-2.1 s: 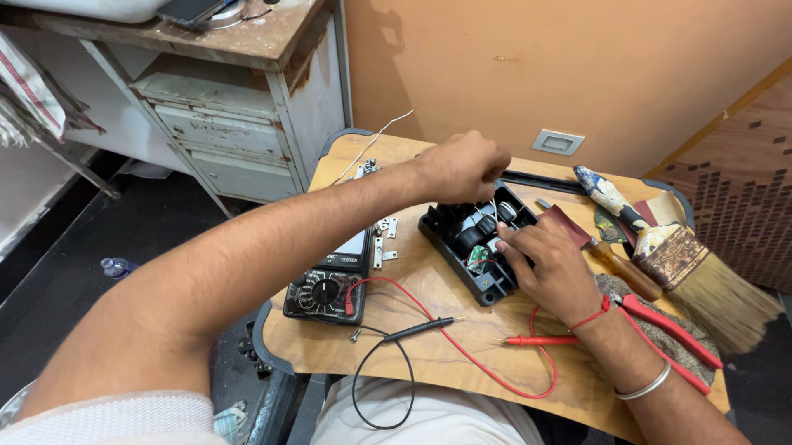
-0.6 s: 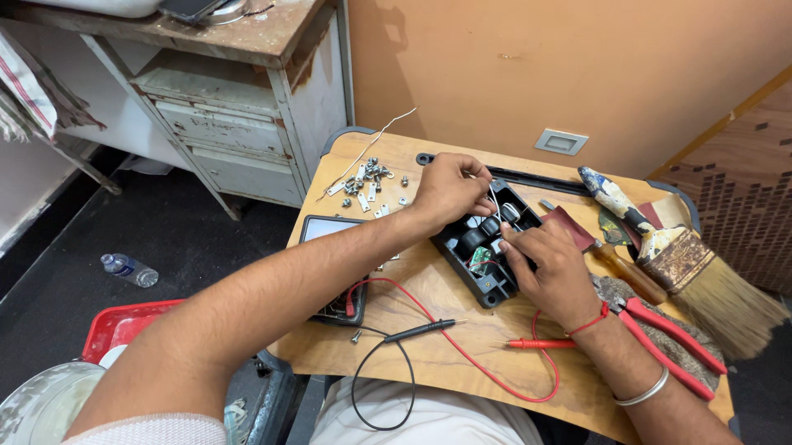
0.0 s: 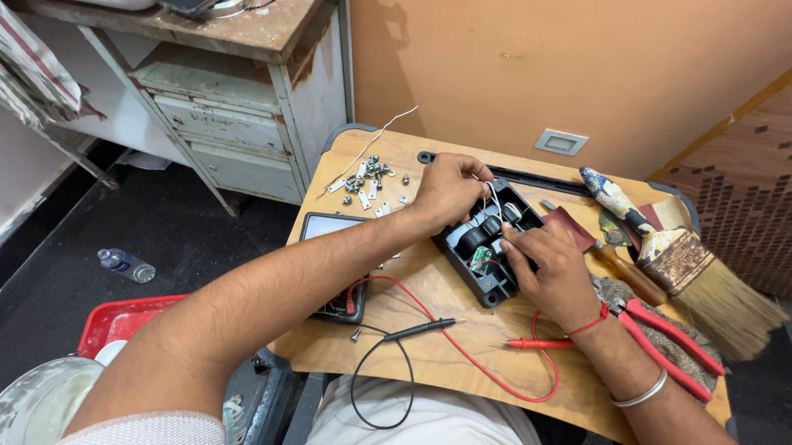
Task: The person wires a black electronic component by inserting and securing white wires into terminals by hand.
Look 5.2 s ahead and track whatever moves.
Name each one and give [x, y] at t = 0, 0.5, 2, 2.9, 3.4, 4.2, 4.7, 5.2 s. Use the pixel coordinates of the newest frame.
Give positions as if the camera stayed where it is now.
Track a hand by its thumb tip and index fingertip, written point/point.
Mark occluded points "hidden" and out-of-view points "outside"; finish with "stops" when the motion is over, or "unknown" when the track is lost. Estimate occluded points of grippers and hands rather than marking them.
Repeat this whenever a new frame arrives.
white wire attached to the black component: [495, 198] [497, 207] [494, 205] [495, 204] [493, 205] [495, 207] [498, 218] [496, 214]
left hand: [485, 185]/[492, 180] [482, 191]/[487, 187] [480, 199]/[476, 191] [489, 196]/[481, 190] [485, 218]/[494, 192] [472, 195]/[471, 194] [482, 203]/[479, 200] [468, 215]/[477, 206]
right hand: [505, 247]/[505, 234] [504, 247]/[504, 234] [520, 254]/[504, 230] [519, 254]/[505, 233] [520, 256]/[505, 234] [518, 253]/[504, 230] stops

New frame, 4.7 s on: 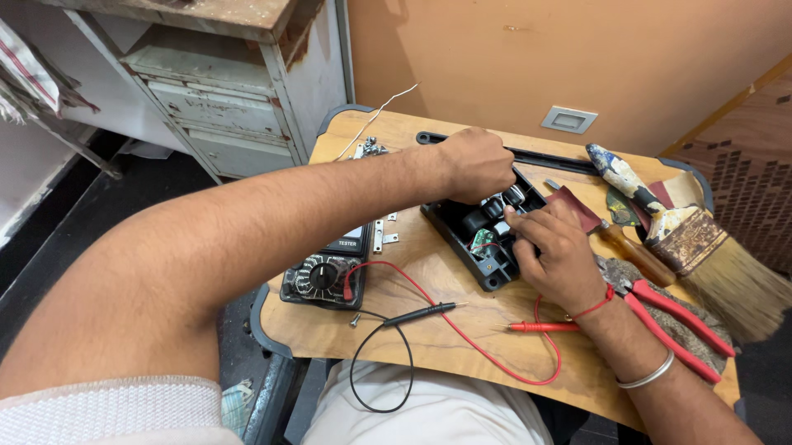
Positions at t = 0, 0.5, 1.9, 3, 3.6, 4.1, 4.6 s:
left hand: [483, 184]/[481, 181] [469, 197]/[478, 187] [483, 187]/[476, 182] [471, 195]/[480, 191] stops
right hand: [520, 236]/[506, 218] [522, 231]/[505, 212] [524, 235]/[509, 215] [514, 225]/[519, 208] [512, 222]/[519, 218] [512, 234]/[509, 224] [506, 228]/[509, 223]

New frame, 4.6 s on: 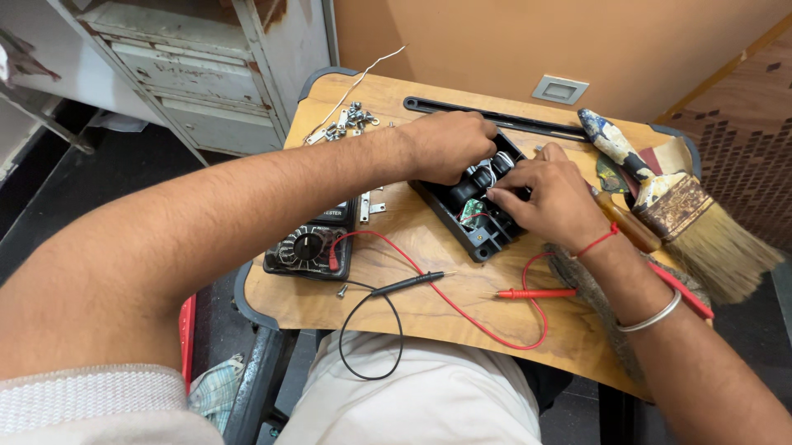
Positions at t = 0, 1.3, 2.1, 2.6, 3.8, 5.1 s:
white wire attached to the black component: [490, 177] [494, 182] [500, 187] [497, 183] [506, 184] [498, 181]
left hand: [460, 166]/[472, 162] [478, 180]/[506, 150] [490, 191]/[493, 154] [493, 191]/[482, 163] [493, 192]/[475, 168] [485, 192]/[476, 157]
right hand: [494, 199]/[497, 193] [503, 202]/[507, 200] [510, 196]/[520, 186] [505, 193]/[505, 194] [526, 197]/[518, 182] [510, 157]/[514, 174]

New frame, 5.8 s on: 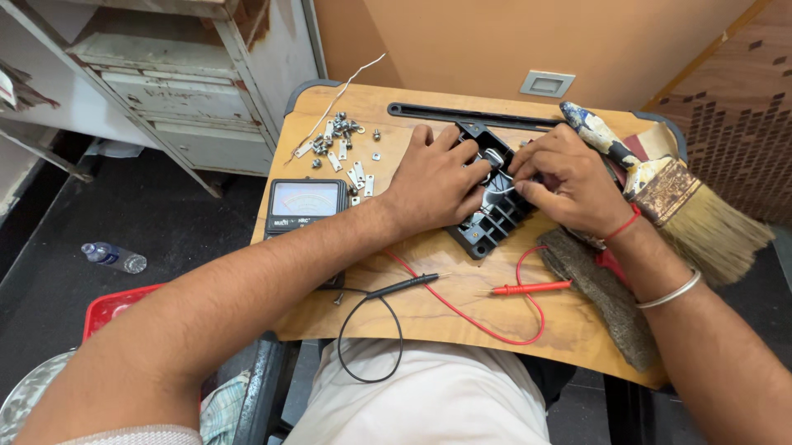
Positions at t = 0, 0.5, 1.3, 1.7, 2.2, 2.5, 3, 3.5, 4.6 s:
left hand: [480, 192]/[477, 175] [481, 184]/[485, 172] [483, 186]/[490, 161] [481, 193]/[492, 159] [484, 197]/[498, 167] [482, 205]/[487, 199] [486, 203]/[486, 192] [482, 203]/[487, 191] [482, 203]/[485, 197]
right hand: [520, 185]/[523, 182] [510, 202]/[523, 190] [522, 228]/[520, 205] [522, 229]/[518, 211] [523, 222]/[515, 202] [527, 224]/[512, 204] [529, 228]/[509, 206] [525, 227]/[507, 204] [526, 226]/[503, 204]

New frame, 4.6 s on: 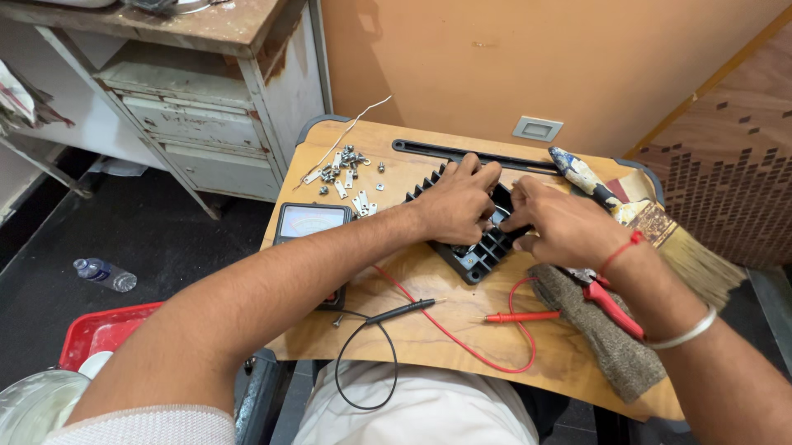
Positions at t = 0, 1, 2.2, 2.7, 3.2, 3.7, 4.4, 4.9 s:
left hand: [480, 228]/[482, 222] [483, 225]/[491, 201] [489, 231]/[463, 154] [501, 226]/[470, 150] [495, 225]/[479, 160] [495, 222]/[497, 173] [465, 210]/[474, 192] [472, 206]/[478, 195]
right hand: [520, 250]/[499, 230] [507, 212]/[513, 193] [500, 208]/[514, 199] [495, 220]/[516, 199] [492, 220]/[515, 195] [494, 219]/[516, 194] [500, 208]/[514, 192] [515, 238]/[521, 228]

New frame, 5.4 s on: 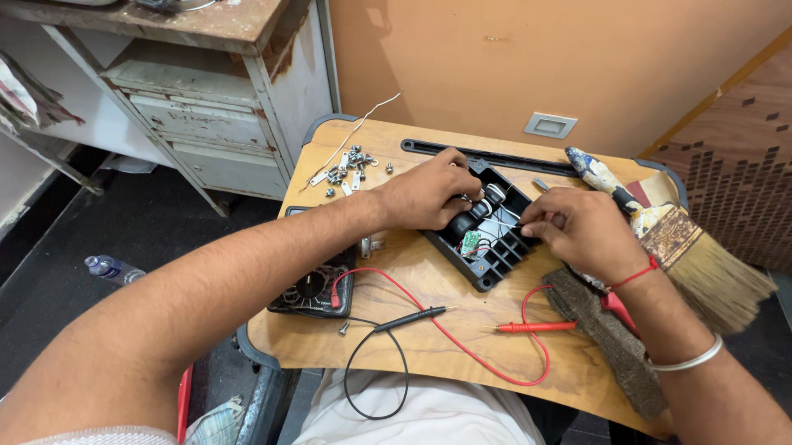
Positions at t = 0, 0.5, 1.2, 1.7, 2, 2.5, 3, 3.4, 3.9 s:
left hand: [466, 213]/[474, 203] [484, 240]/[497, 227] [485, 237]/[486, 224] [507, 233]/[485, 227] [495, 231]/[484, 224] [483, 232]/[493, 220] [488, 226]/[504, 181] [454, 206]/[467, 192] [470, 217]/[474, 198]
right hand: [526, 231]/[527, 220] [520, 239]/[524, 231] [520, 232]/[524, 226] [519, 235]/[528, 225] [515, 235]/[526, 229] [513, 234]/[525, 227] [514, 237]/[526, 233] [575, 270]/[584, 255] [513, 235]/[516, 228]

